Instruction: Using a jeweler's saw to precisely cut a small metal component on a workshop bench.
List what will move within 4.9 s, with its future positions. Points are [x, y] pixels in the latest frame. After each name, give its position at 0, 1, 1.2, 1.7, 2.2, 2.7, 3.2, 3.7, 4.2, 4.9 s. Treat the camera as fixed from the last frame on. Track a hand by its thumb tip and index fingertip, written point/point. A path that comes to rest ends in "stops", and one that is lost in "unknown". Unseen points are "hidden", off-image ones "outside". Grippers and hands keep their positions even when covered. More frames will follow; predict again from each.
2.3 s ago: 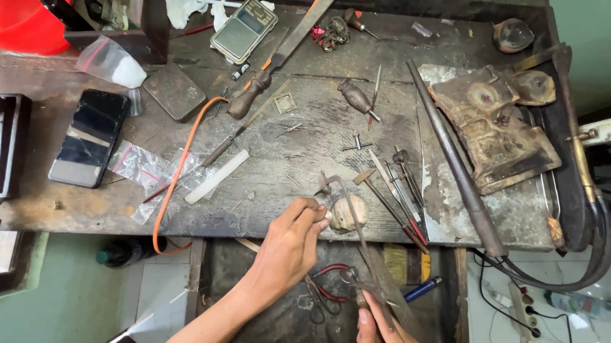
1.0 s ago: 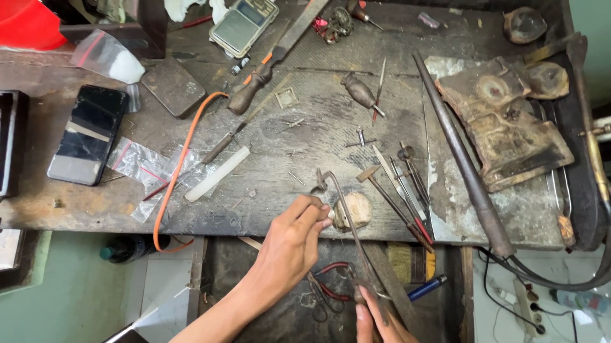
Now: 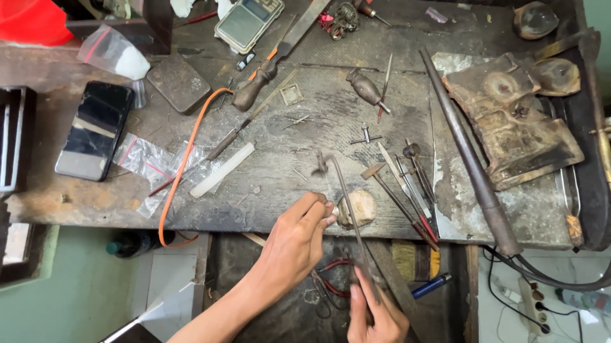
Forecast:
jeweler's saw with wooden handle: [356, 229] [360, 226] [358, 228] [360, 235] [358, 239] [366, 248] [359, 224] [352, 222] [369, 255] [431, 154]
left hand: [325, 216]/[320, 230] [329, 216]/[322, 227] [329, 215]/[324, 224] [329, 215]/[321, 228] [328, 214]/[321, 228] [330, 215]/[320, 226] [330, 219]/[328, 217] [327, 218]/[325, 222] [326, 215]/[320, 225] [335, 228]/[339, 216]
right hand: [357, 288]/[357, 273] [361, 287]/[361, 273] [358, 286]/[358, 272] [360, 290]/[360, 277] [358, 290]/[358, 276] [362, 303]/[361, 286] [360, 284]/[360, 267] [360, 281]/[361, 264] [366, 299]/[363, 290] [348, 222]/[359, 205]

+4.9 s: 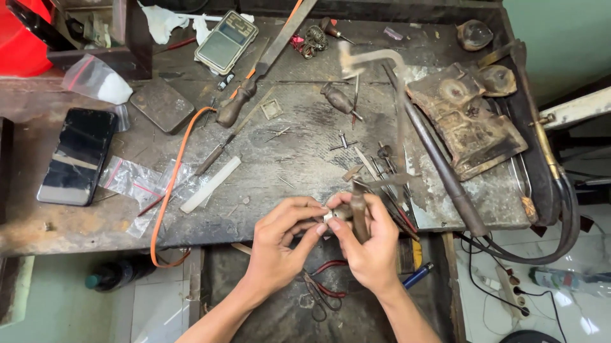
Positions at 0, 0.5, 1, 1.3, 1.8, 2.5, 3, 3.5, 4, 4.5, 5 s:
jeweler's saw with wooden handle: [400, 152] [408, 156] [410, 157] [413, 157] [411, 157] [411, 157] stops
left hand: [323, 226]/[326, 215] [328, 229]/[328, 208] [328, 229]/[326, 207] [328, 229]/[323, 201] [327, 228]/[320, 195] stops

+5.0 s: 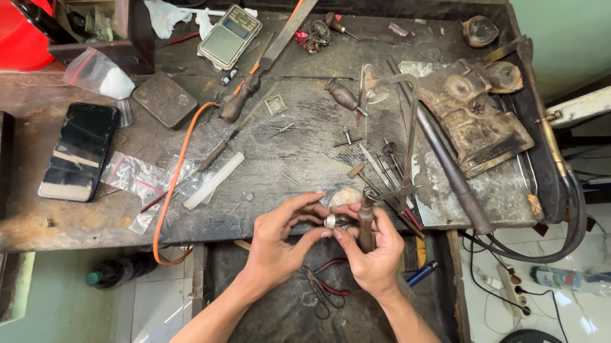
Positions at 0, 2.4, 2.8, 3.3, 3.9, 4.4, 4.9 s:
jeweler's saw with wooden handle: [409, 157] [321, 257] [334, 253] [408, 236] [393, 233] [357, 226] [353, 221]
small silver ring: [329, 222] [303, 208] [303, 208] [315, 207] [330, 207] [331, 212] [331, 213]
white wax stick: [214, 180] [315, 265] [262, 208] [231, 187] stops
left hand: [330, 229]/[323, 196] [307, 273]/[316, 256] [262, 228]/[261, 206] [309, 220]/[312, 203] [334, 215]/[335, 200] [327, 216]/[328, 210] [326, 217]/[328, 214]
right hand: [337, 228]/[351, 209] [344, 301]/[335, 285] [353, 305]/[346, 286] [382, 291]/[396, 271] [366, 297]/[383, 272] [350, 280]/[349, 265] [347, 274]/[343, 261]

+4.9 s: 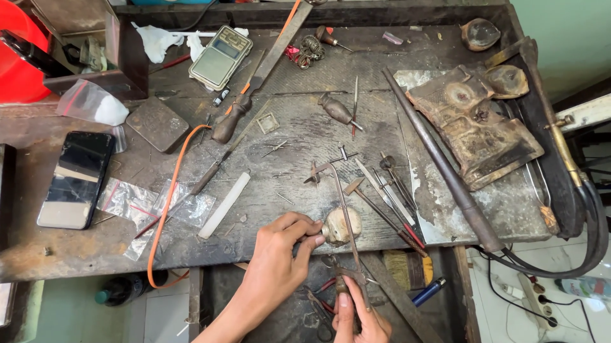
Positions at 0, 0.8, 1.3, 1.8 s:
right hand: [345, 293]/[342, 279] [351, 305]/[345, 287] unknown

